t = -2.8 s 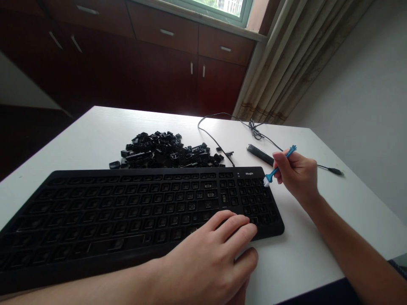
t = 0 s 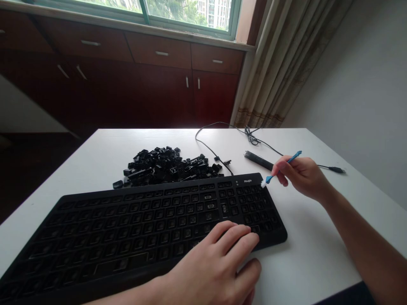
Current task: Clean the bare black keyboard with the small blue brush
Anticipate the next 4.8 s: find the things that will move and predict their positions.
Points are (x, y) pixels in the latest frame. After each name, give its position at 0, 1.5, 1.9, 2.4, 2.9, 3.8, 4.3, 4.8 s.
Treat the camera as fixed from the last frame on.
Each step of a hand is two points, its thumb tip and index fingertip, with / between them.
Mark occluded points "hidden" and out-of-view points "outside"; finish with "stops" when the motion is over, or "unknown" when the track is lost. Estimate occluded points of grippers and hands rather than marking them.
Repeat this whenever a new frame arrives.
small blue brush: (281, 168) (277, 173) (276, 176) (288, 171) (280, 174) (279, 173) (267, 174) (248, 173)
left hand: (254, 277)/(251, 265) (254, 277)/(253, 265) (253, 277)/(253, 266) (254, 281)/(252, 266) (254, 279)/(252, 266) (256, 283)/(251, 267) (256, 283)/(249, 268) (259, 290)/(248, 271)
right hand: (277, 165)/(274, 176) (274, 169)/(268, 180) (272, 172)/(268, 183) (279, 170)/(278, 176) (269, 177)/(270, 179) (269, 174)/(264, 174) (267, 165)/(262, 177) (241, 167)/(251, 180)

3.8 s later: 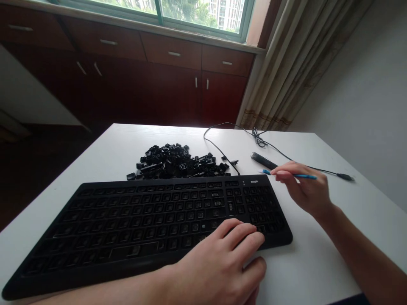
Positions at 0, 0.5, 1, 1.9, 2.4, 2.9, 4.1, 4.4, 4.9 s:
small blue brush: (287, 175) (275, 175) (256, 173) (263, 176) (263, 178) (270, 170) (260, 175) (258, 176) (266, 179)
right hand: (277, 175)/(272, 175) (275, 167)/(270, 178) (249, 167)/(258, 180) (260, 174)/(262, 181) (255, 178)/(258, 181) (261, 170)/(261, 174) (255, 167)/(256, 179) (252, 171)/(256, 180) (257, 179)/(257, 183)

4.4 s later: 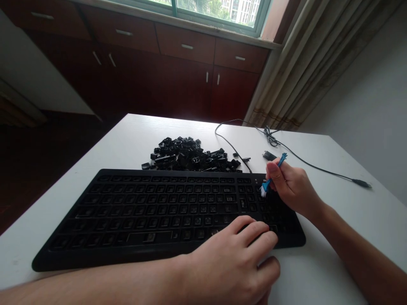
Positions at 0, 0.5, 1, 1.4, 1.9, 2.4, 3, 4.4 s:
small blue brush: (273, 175) (283, 178) (277, 178) (275, 177) (275, 181) (278, 187) (276, 187) (282, 177)
left hand: (278, 283)/(266, 266) (279, 284)/(266, 266) (276, 283)/(265, 267) (273, 280)/(266, 266) (273, 281)/(267, 266) (271, 283)/(266, 268) (270, 281)/(266, 267) (270, 285)/(267, 267)
right hand: (268, 169)/(270, 178) (273, 178)/(273, 181) (266, 179)/(268, 180) (268, 174)/(270, 184) (267, 180)/(269, 187) (269, 190)/(271, 192) (268, 186)/(271, 192) (278, 173)/(277, 184)

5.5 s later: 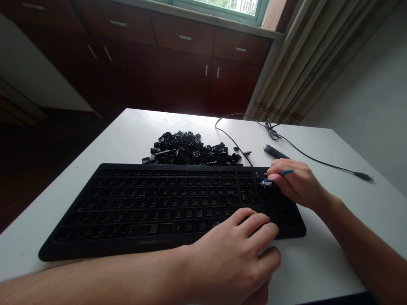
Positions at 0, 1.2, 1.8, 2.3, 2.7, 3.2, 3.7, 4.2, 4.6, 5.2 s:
small blue brush: (277, 177) (278, 164) (288, 156) (272, 165) (288, 156) (287, 158) (302, 150) (305, 171) (347, 138) (318, 145)
long black plastic bar: (277, 154) (277, 154) (277, 154) (277, 154) (277, 154) (277, 154) (284, 153) (292, 140) stops
left hand: (270, 274)/(268, 257) (270, 273)/(267, 256) (272, 271)/(268, 254) (272, 267)/(269, 253) (270, 264)/(270, 252) (270, 264)/(269, 250) (268, 266)/(272, 254) (267, 261)/(269, 250) (266, 257)/(268, 249) (267, 256)/(268, 250)
right hand: (269, 177)/(269, 182) (270, 165)/(267, 166) (282, 153)/(271, 159) (274, 159)/(263, 169) (287, 150)/(276, 161) (290, 149)/(278, 162) (295, 147)/(290, 156) (298, 165)/(292, 180) (348, 121)/(332, 145) (311, 142)/(301, 151)

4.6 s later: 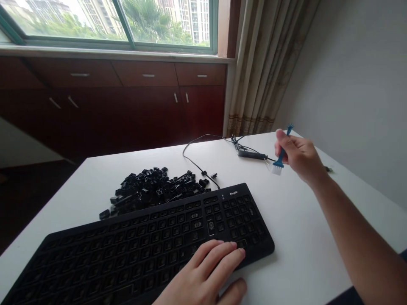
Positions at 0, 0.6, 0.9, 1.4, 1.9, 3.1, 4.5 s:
small blue brush: (283, 150) (264, 160) (255, 182) (258, 163) (256, 192) (259, 166) (247, 183)
right hand: (277, 137)/(276, 157) (256, 160)/(255, 167) (247, 174)/(251, 191) (251, 163)/(248, 165) (246, 188)/(255, 197) (256, 173)/(254, 171) (243, 183)/(242, 186)

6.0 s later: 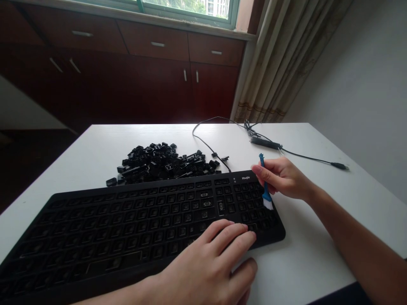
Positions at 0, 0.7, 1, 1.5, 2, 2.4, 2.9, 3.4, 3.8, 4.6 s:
small blue brush: (265, 181) (272, 167) (271, 161) (272, 181) (278, 180) (281, 167) (279, 161) (271, 164) (270, 170) (275, 167)
right hand: (254, 172)/(265, 186) (265, 158)/(266, 170) (273, 148)/(270, 166) (265, 173)/(274, 189) (272, 174)/(284, 191) (276, 167)/(276, 179) (271, 162)/(273, 169) (266, 165)/(270, 172) (267, 163)/(270, 176) (271, 155)/(274, 173)

